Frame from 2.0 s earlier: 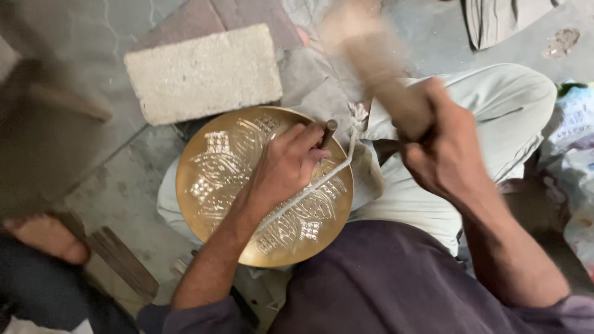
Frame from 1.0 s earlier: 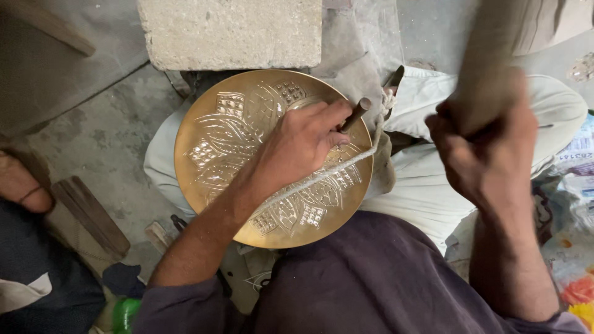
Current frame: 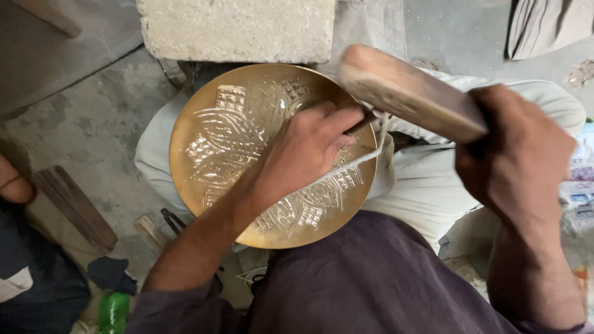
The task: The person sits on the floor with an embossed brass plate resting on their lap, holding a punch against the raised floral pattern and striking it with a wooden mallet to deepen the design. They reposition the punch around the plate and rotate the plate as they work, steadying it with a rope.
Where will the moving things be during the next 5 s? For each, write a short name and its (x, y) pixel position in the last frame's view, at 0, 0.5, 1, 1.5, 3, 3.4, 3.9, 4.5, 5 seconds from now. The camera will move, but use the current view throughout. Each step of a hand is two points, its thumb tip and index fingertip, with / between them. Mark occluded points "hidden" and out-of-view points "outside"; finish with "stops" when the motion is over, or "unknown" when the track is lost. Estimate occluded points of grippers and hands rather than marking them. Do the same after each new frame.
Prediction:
metal punch: (360, 122) (345, 94) (361, 118) (360, 121) (366, 118) (368, 118) (376, 116) (375, 120) (379, 121)
wooden mallet stick: (422, 96) (386, 135) (459, 92) (461, 56) outside (469, 36) (493, 43) outside (590, 18)
left hand: (347, 135)/(362, 116) (355, 123)/(343, 103) (372, 142)/(357, 127) (377, 140)/(361, 129) (386, 132)/(369, 120) (389, 133)/(370, 124) (391, 130)/(375, 118) (384, 134)/(371, 125) (385, 137)/(377, 114)
right hand: (472, 135)/(479, 106) (375, 185)/(398, 149) (430, 160)/(458, 125) (554, 83)/(559, 13) (591, 47)/(554, 8) outside/(552, 12) (583, 42)/outside (590, 54)/(542, 19) (584, 60)/(543, 33)

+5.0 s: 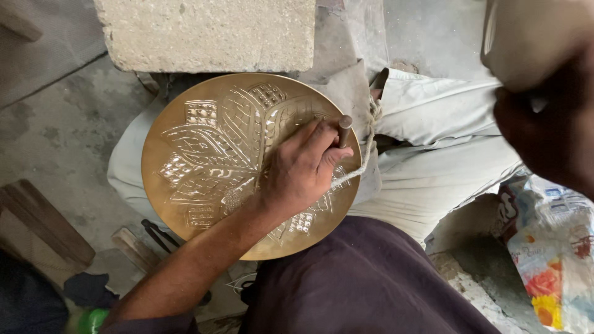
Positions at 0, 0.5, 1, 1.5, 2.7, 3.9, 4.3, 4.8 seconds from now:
metal punch: (343, 134) (348, 135) (349, 134) (352, 136) (346, 146) (346, 146) (348, 147) (350, 153)
wooden mallet stick: (531, 39) (471, 51) (484, 48) (487, 57) (567, 114) (539, 119) (523, 118) (448, 129)
left hand: (350, 149)/(341, 126) (350, 153)/(342, 132) (347, 152)/(347, 128) (346, 154)/(349, 130) (356, 168)/(342, 153) (354, 167)/(341, 151) (356, 169)/(345, 150) (361, 167)/(347, 152)
right hand: (527, 78)/(491, 52) (506, 97)/(498, 71) (487, 92)/(488, 56) (499, 101)/(513, 59) (520, 154)/(519, 116) (519, 153)/(507, 119) (525, 149)/(509, 117) (539, 151)/(511, 112)

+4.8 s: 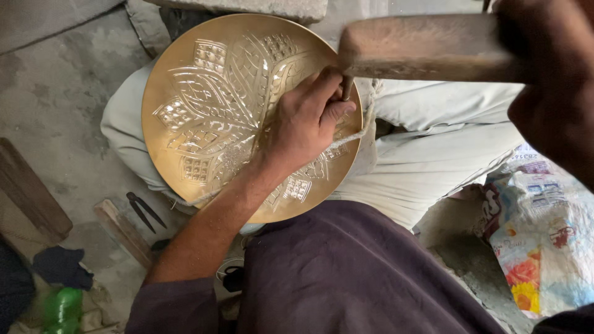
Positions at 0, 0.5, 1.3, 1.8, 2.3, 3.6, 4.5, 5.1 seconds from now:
metal punch: (347, 87) (351, 75) (355, 72) (357, 70) (343, 67) (355, 76) (357, 75) (364, 79)
wooden mallet stick: (441, 48) (541, 6) outside outside (486, 11) (445, 33) (447, 45) (548, 34)
left hand: (356, 102)/(344, 85) (354, 98)/(349, 70) (356, 95)/(349, 72) (357, 95)/(355, 66) (352, 83)/(338, 75) (362, 92)/(350, 77) (360, 92)/(351, 79) (366, 102)/(366, 70)
right hand: (521, 64)/(498, 21) (534, 60)/(518, 16) (535, 52)/(528, 20) (518, 44)/(515, 1) (555, 34)/outside (520, 44)/(518, 15) (508, 83)/(521, 35) (496, 86)/(553, 24)

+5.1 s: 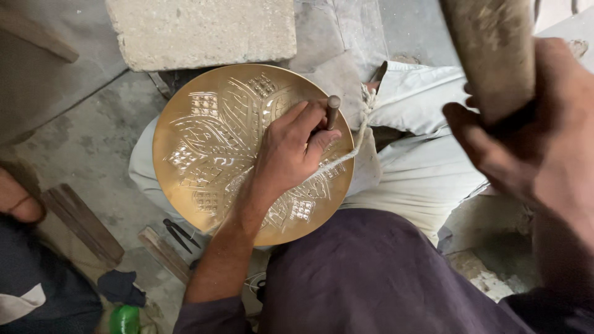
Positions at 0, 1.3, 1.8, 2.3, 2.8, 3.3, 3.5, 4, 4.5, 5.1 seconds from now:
metal punch: (332, 113) (347, 117) (358, 127) (159, 265) (201, 264) (167, 265) (167, 287) (142, 206) (258, 82) (279, 78)
wooden mallet stick: (492, 58) (538, 79) (535, 73) (510, 175) (527, 221) (520, 215) (508, 202) (493, 146) (492, 21) outside
left hand: (338, 134)/(332, 105) (342, 140)/(340, 125) (342, 145)/(352, 129) (203, 254)/(176, 253) (231, 257)/(213, 252) (194, 267)/(177, 249) (198, 286)/(183, 273) (185, 207)/(163, 197) (280, 102)/(264, 82) (291, 97)/(275, 82)
right hand: (452, 112)/(495, 47) (475, 132)/(507, 103) (457, 141)/(479, 109) (476, 180)/(501, 168) (484, 227)/(514, 211) (475, 222)/(509, 211) (465, 210)/(501, 201) (454, 157)/(493, 143) (454, 102)/(480, 55) outside

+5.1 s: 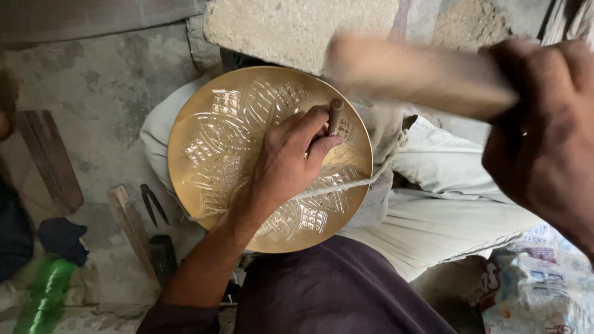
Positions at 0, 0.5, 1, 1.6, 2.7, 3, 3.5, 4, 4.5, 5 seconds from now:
metal punch: (334, 118) (335, 126) (330, 124) (329, 127) (329, 131) (329, 130) (329, 131) (326, 136) (325, 141) (331, 140)
wooden mallet stick: (432, 79) (422, 112) (422, 93) (384, 73) (356, 97) (356, 82) (381, 75) (370, 102) (362, 113) (398, 107)
left hand: (338, 138)/(330, 120) (338, 142)/(331, 125) (334, 147)/(324, 131) (334, 150)/(327, 129) (331, 149)/(327, 130) (329, 150)/(325, 132) (326, 150)/(323, 130) (326, 154)/(323, 135) (326, 156)/(326, 134) (326, 161)/(328, 139)
right hand: (513, 106)/(500, 62) (498, 143)/(484, 105) (424, 125)/(442, 100) (422, 121)/(433, 91) (416, 122)/(427, 105) (408, 131)/(421, 104) (416, 114)/(428, 98) (416, 129)/(422, 111) (418, 146)/(421, 123) (428, 160)/(437, 145)

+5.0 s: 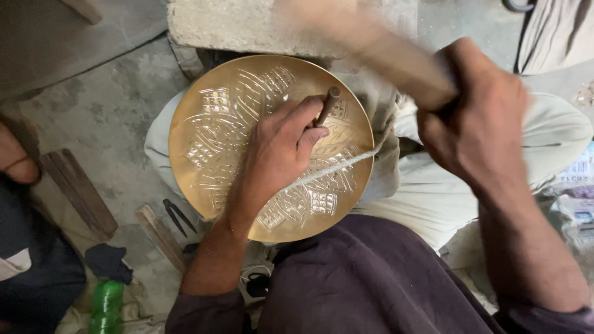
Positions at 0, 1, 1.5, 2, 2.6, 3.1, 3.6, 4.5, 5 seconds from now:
metal punch: (327, 107) (362, 120) (356, 125) (364, 122) (363, 125) (356, 117) (358, 127) (373, 120) (376, 121)
wooden mallet stick: (390, 56) (531, 85) (445, 102) (462, 100) (464, 116) (549, 77) (446, 91) (489, 82) (563, 79)
left hand: (327, 129)/(324, 107) (353, 141)/(356, 122) (353, 140)/(359, 117) (353, 140)/(365, 114) (355, 141)/(364, 115) (363, 138)/(356, 118) (364, 139)/(356, 117) (357, 138)/(373, 115) (358, 138)/(375, 116)
right hand: (433, 104)/(439, 85) (482, 118)/(505, 76) (478, 99)/(485, 99) (476, 111)/(484, 84) (498, 131)/(495, 101) (495, 119)/(505, 71) (500, 95)/(498, 57) (500, 100)/(498, 76) (505, 104)/(531, 79)

